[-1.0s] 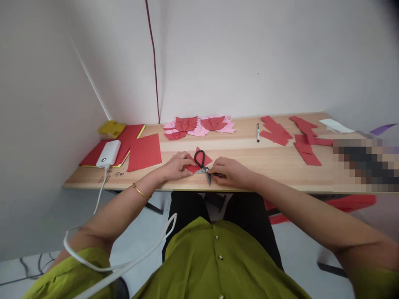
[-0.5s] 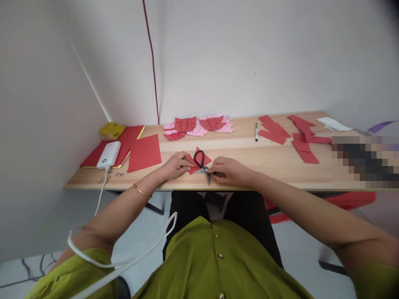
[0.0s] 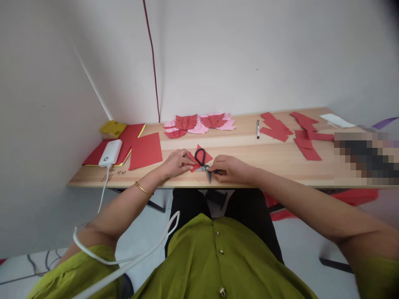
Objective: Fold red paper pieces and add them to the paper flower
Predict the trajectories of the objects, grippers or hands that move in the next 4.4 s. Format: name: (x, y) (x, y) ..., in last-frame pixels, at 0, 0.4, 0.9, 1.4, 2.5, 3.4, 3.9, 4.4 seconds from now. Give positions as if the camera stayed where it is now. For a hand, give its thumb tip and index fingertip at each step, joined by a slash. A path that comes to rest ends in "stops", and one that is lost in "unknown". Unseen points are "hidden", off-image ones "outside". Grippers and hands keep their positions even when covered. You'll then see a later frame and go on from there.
black-handled scissors: (206, 167) (207, 168) (216, 157) (211, 160) (221, 153) (266, 120) stops
red paper triangle: (201, 159) (201, 158) (199, 159) (198, 158) (199, 158) (193, 162) (197, 158) (197, 158)
red paper offcut: (192, 159) (192, 159) (194, 161) (194, 161) (193, 161) (192, 152) (208, 136) hidden
left hand: (193, 168)/(196, 164) (192, 167)/(196, 164) (192, 165)/(192, 160) (192, 166)/(192, 162) (190, 166)/(196, 159) (191, 163)/(192, 149) (213, 149)/(210, 151) (203, 130)/(202, 135)
right hand: (216, 174)/(209, 172) (215, 176)/(209, 176) (224, 167)/(217, 163) (219, 167)/(213, 165) (229, 163)/(221, 160) (194, 154)/(197, 156) (211, 130)/(214, 140) unknown

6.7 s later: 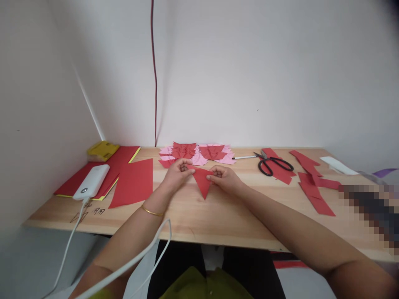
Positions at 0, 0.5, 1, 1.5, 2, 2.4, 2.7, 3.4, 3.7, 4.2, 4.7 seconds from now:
red paper triangle: (203, 181) (204, 179) (201, 180) (201, 175) (201, 175) (204, 175) (205, 180) (205, 181) (208, 187) (214, 172) (214, 166)
white pen with black cap: (244, 158) (244, 158) (244, 158) (244, 158) (245, 162) (262, 161) stops
right hand: (207, 178)/(209, 177) (211, 175)/(212, 177) (211, 174)/(212, 181) (232, 159)/(228, 160) (245, 156)/(246, 159) (236, 156)/(235, 160) (211, 175)/(213, 177) (211, 176)/(213, 179) (209, 174)/(208, 178) (219, 162)/(219, 165) (221, 159)/(223, 165)

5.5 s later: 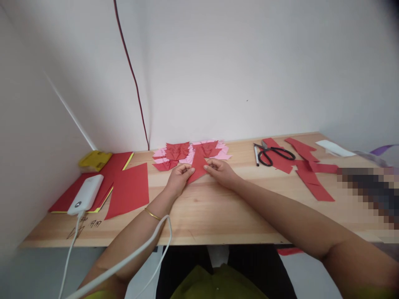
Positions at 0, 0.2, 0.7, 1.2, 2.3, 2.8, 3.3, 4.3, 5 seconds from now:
red paper triangle: (198, 167) (198, 166) (200, 163) (194, 168) (203, 166) stops
left hand: (195, 170)/(194, 169) (197, 169)/(194, 170) (197, 161)/(196, 163) (195, 161)/(196, 164) (200, 170)/(196, 162) stops
right hand: (205, 167)/(206, 171) (205, 167)/(206, 170) (204, 165)/(204, 160) (205, 166)/(201, 168) (206, 164)/(205, 166) (207, 162)/(207, 166) stops

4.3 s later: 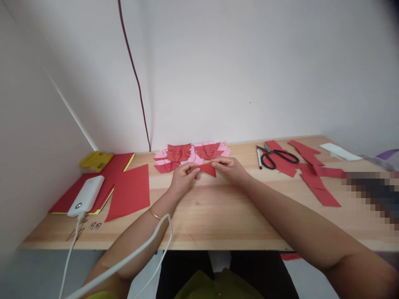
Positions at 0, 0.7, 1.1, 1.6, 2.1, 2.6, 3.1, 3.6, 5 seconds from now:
red paper triangle: (208, 169) (208, 169) (210, 170) (209, 172) (209, 172) (209, 171) (209, 178) (207, 175) (192, 172)
left hand: (201, 169)/(200, 168) (200, 170)/(200, 171) (203, 174)/(204, 172) (202, 173)/(200, 175) (202, 174)/(200, 175) (200, 171)/(199, 173) (204, 175)/(204, 175) (202, 173)/(200, 177) (192, 164)/(189, 168)
right hand: (213, 164)/(210, 166) (212, 165)/(210, 166) (207, 173)/(205, 171) (212, 167)/(209, 169) (213, 167)/(210, 170) (213, 165)/(214, 170) (210, 171)/(209, 174) (208, 171)/(213, 176) (214, 168)/(218, 174)

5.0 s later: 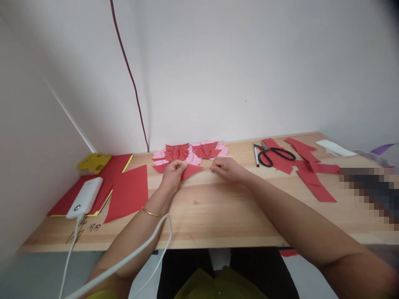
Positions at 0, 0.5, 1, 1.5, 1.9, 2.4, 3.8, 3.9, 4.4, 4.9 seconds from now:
red paper triangle: (190, 171) (197, 173) (205, 183) (207, 175) (207, 170) (202, 173) (203, 173) (204, 174) (208, 167) (207, 169)
left hand: (190, 164)/(188, 167) (195, 168)/(193, 171) (202, 173)/(204, 174) (198, 176)/(195, 179) (199, 170)/(200, 168) (200, 172)/(203, 172) (200, 172)/(202, 173) (202, 174)/(204, 175) (193, 174)/(195, 176) (198, 169)/(197, 170)
right hand: (211, 167)/(216, 173) (207, 167)/(209, 171) (205, 170)/(207, 173) (210, 161)/(213, 165) (214, 156)/(216, 161) (207, 171)/(204, 169) (205, 171)/(204, 171) (205, 171)/(204, 173) (213, 159)/(215, 161) (209, 163)/(210, 164)

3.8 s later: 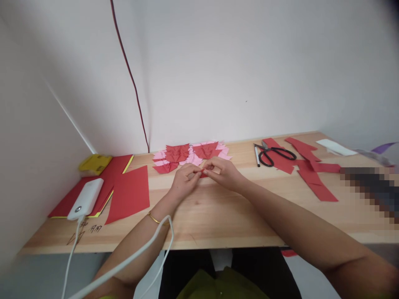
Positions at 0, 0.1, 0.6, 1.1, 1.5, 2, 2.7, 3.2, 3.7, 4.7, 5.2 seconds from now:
red paper triangle: (204, 174) (204, 174) (209, 167) (208, 169) (202, 175) (204, 177) (206, 171) (207, 164) (200, 168) (196, 168) (199, 170)
left hand: (201, 172)/(203, 173) (203, 174)/(205, 175) (194, 174)/(195, 176) (199, 169)/(198, 171) (199, 169)/(197, 172) (202, 174)/(203, 177) (194, 175)/(194, 177) (187, 165)/(188, 167) (193, 166)/(193, 170) (190, 164)/(188, 166) (193, 166)/(191, 168)
right hand: (206, 171)/(205, 171) (206, 172)/(205, 173) (214, 159)/(215, 161) (209, 163)/(211, 164) (205, 172)/(206, 173) (206, 170)/(207, 171) (211, 163)/(214, 166) (216, 158)/(219, 161) (210, 169)/(210, 168) (220, 162)/(219, 162) (215, 170)/(209, 171)

